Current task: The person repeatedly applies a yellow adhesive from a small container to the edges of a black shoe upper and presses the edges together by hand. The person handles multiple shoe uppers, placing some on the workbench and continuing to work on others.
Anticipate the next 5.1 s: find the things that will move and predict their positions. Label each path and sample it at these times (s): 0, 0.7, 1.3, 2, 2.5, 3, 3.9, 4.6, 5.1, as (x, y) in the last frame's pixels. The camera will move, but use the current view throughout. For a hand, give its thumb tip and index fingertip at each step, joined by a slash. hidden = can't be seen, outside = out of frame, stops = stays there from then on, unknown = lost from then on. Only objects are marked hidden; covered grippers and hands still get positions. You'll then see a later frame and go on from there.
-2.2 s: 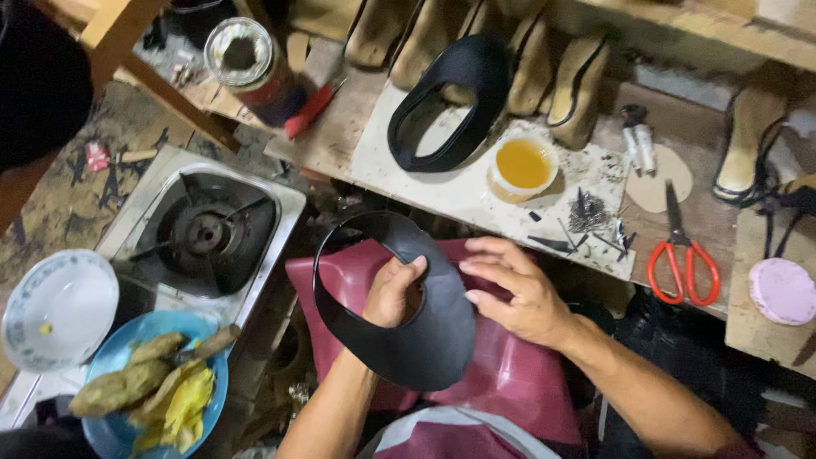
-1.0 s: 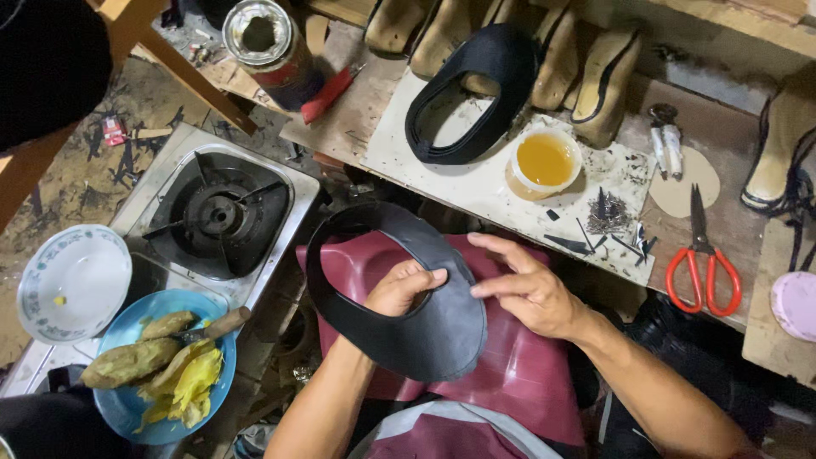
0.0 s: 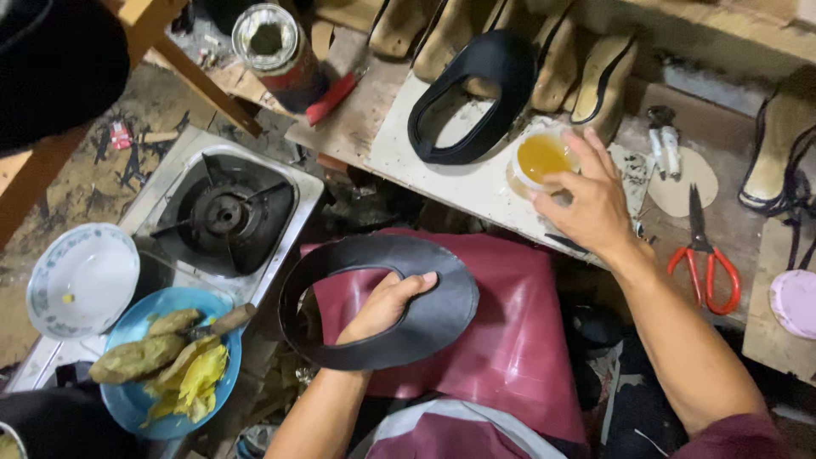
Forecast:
black shoe upper: (427, 312) (435, 309) (439, 322) (426, 281) (423, 288) (447, 296) (438, 291) (416, 245) (419, 233)
left hand: (432, 277)/(446, 273) (440, 271)/(454, 260) (448, 288)/(466, 274) (409, 250)/(425, 264) (414, 252)/(432, 256) (447, 268)/(455, 288) (440, 263)/(448, 282) (445, 268)/(453, 276) (447, 257)/(459, 261)
right hand: (532, 197)/(543, 180) (504, 284)/(483, 273) (499, 276)/(478, 277) (523, 195)/(537, 163) (512, 244)/(510, 229) (497, 260)/(469, 244) (497, 275)/(476, 265) (519, 195)/(533, 160) (503, 277)/(488, 258)

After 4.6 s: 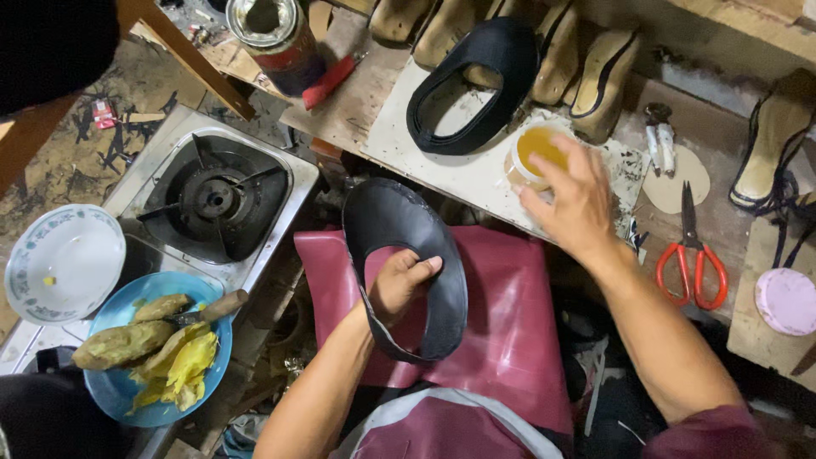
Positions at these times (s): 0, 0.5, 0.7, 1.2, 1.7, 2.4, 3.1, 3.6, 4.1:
black shoe upper: (411, 236) (414, 224) (427, 224) (416, 207) (424, 213) (573, 331) (567, 433) (564, 426) hidden
left hand: (439, 260)/(447, 268) (441, 248)/(453, 253) (451, 250)/(462, 254) (445, 232)/(456, 226) (451, 243)/(467, 237) (512, 361)/(503, 354) (509, 364)/(513, 357) (510, 364)/(514, 357) (481, 268)/(481, 251)
right hand: (516, 188)/(531, 153) (497, 270)/(483, 251) (485, 270)/(465, 248) (484, 285)/(465, 289) (506, 257)/(484, 253) (622, 423)/(706, 401) (599, 414)/(624, 421) (607, 406)/(619, 421) (577, 385)/(578, 388)

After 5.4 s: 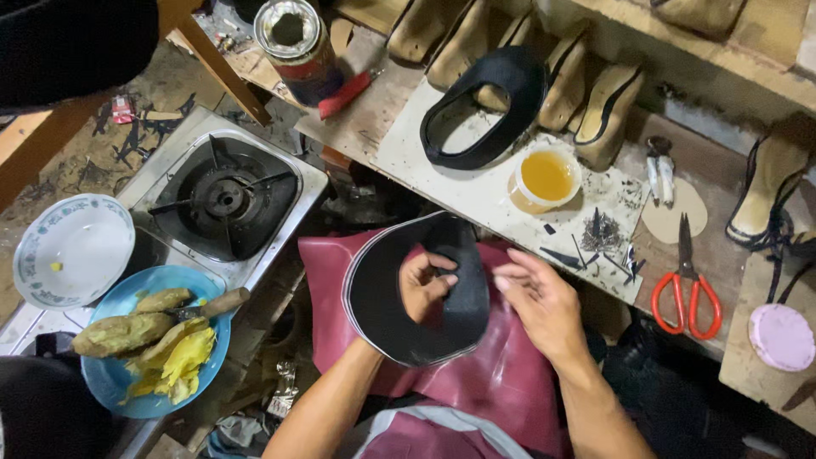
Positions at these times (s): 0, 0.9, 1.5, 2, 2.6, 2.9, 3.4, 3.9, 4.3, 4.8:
black shoe upper: (389, 306) (369, 348) (356, 307) (350, 325) (368, 328) (339, 272) (359, 256) (370, 281) (351, 278) (350, 305)
left hand: (456, 276)/(455, 265) (483, 307)/(464, 299) (443, 293)/(425, 291) (444, 311)/(446, 294) (427, 288)/(436, 260) (423, 275)/(437, 245) (441, 286)/(459, 253) (437, 291)/(460, 264) (427, 282)/(441, 246) (421, 277)/(430, 239)
right hand: (503, 283)/(509, 256) (481, 294)/(483, 265) (484, 291)/(490, 257) (478, 297)/(473, 267) (509, 207)/(532, 172) (521, 225)/(533, 220) (505, 279)/(468, 265) (505, 306)/(469, 294) (519, 287)/(493, 274) (528, 212)/(545, 185)

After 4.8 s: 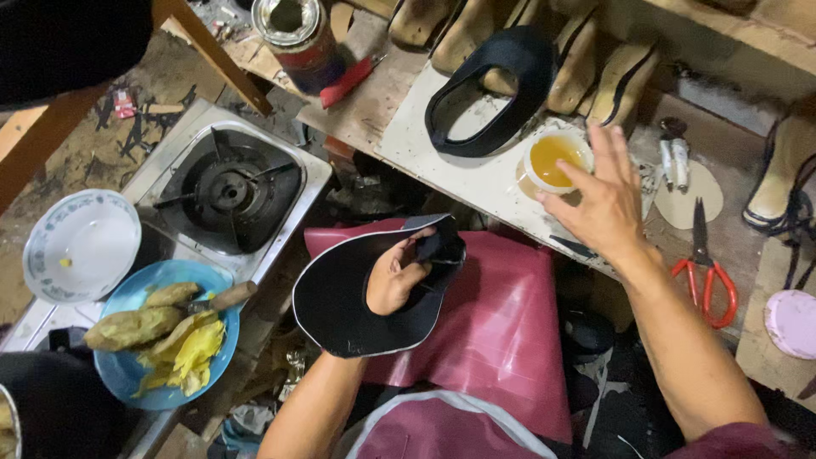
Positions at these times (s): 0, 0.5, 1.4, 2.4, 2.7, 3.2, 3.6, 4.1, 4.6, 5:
black shoe upper: (357, 296) (399, 317) (414, 321) (456, 327) (467, 313) (414, 332) (337, 284) (395, 331) (417, 329) (367, 336)
left hand: (429, 267)/(437, 228) (453, 264)/(464, 234) (446, 254)/(452, 228) (451, 265)/(440, 250) (446, 275)/(427, 242) (446, 274)/(455, 272) (438, 261)/(447, 261) (449, 257)/(461, 271) (443, 242)/(453, 233) (431, 260)/(435, 251)
right hand: (538, 199)/(557, 171) (501, 284)/(472, 261) (489, 302)/(463, 274) (463, 271)/(477, 234) (464, 263)/(481, 224) (529, 197)/(557, 164) (509, 253)/(509, 237) (493, 286)/(468, 269) (498, 286)/(471, 271) (545, 197)/(559, 166)

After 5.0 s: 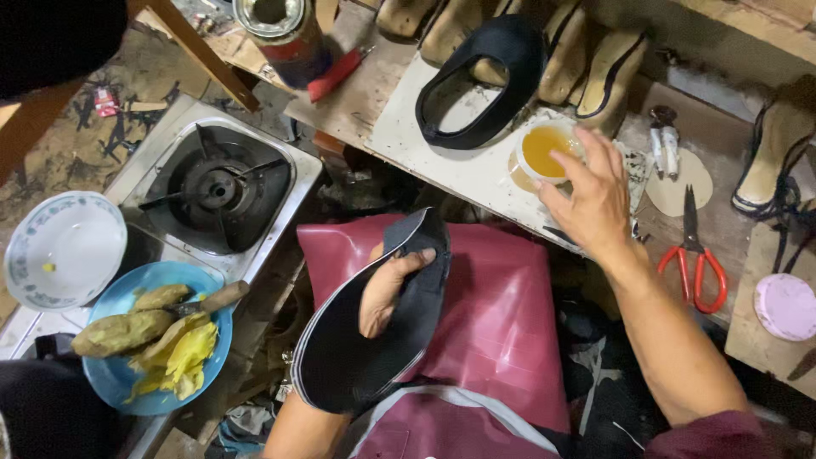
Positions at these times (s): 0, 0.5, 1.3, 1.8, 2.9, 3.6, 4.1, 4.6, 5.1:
black shoe upper: (363, 331) (368, 340) (384, 344) (416, 304) (439, 314) (428, 310) (438, 303) (416, 303) (433, 313)
left hand: (426, 252)/(430, 244) (426, 248)/(437, 272) (426, 221)/(430, 230) (390, 202)/(394, 199) (426, 229)/(443, 231) (430, 235)/(439, 231) (435, 247)/(449, 255) (429, 253)/(412, 278) (446, 263)/(440, 276)
right hand: (539, 187)/(551, 155) (498, 245)/(493, 228) (486, 276)/(455, 264) (525, 187)/(546, 151) (463, 266)/(463, 226) (481, 258)/(457, 241) (466, 266)/(463, 228) (530, 179)/(546, 162) (477, 274)/(455, 251)

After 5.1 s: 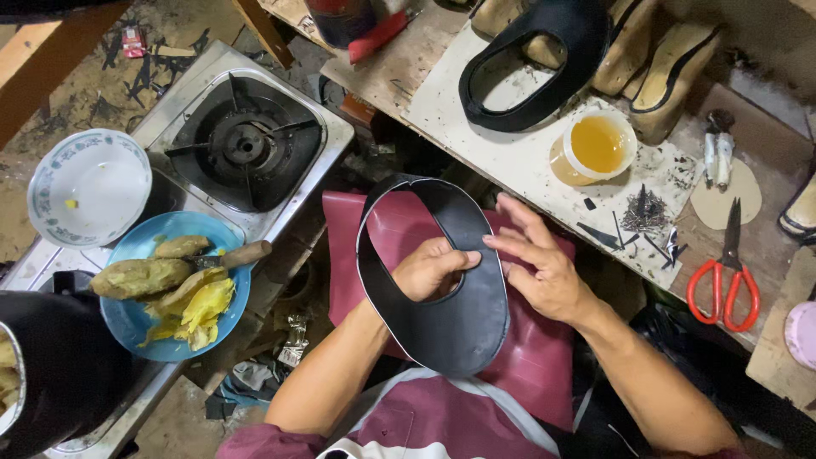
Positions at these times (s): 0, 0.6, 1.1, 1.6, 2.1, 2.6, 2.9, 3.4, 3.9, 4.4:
black shoe upper: (453, 303) (442, 286) (443, 291) (447, 291) (448, 295) (443, 297) (439, 294) (437, 271) (431, 267) (440, 278)
left hand: (473, 254)/(465, 266) (446, 224)/(461, 228) (464, 264)/(475, 268) (460, 251)/(471, 251) (463, 266)/(474, 263) (461, 277)/(474, 272) (458, 271)/(472, 271) (452, 259)/(455, 263) (428, 235)/(437, 243) (442, 249)/(455, 241)
right hand: (505, 269)/(485, 244) (506, 291)/(494, 266) (486, 288)/(485, 240) (494, 273)/(510, 223) (505, 248)/(510, 211) (506, 278)/(480, 261) (516, 275)/(493, 262) (573, 181)/(590, 156) (555, 232)/(557, 220) (510, 269)/(486, 253)

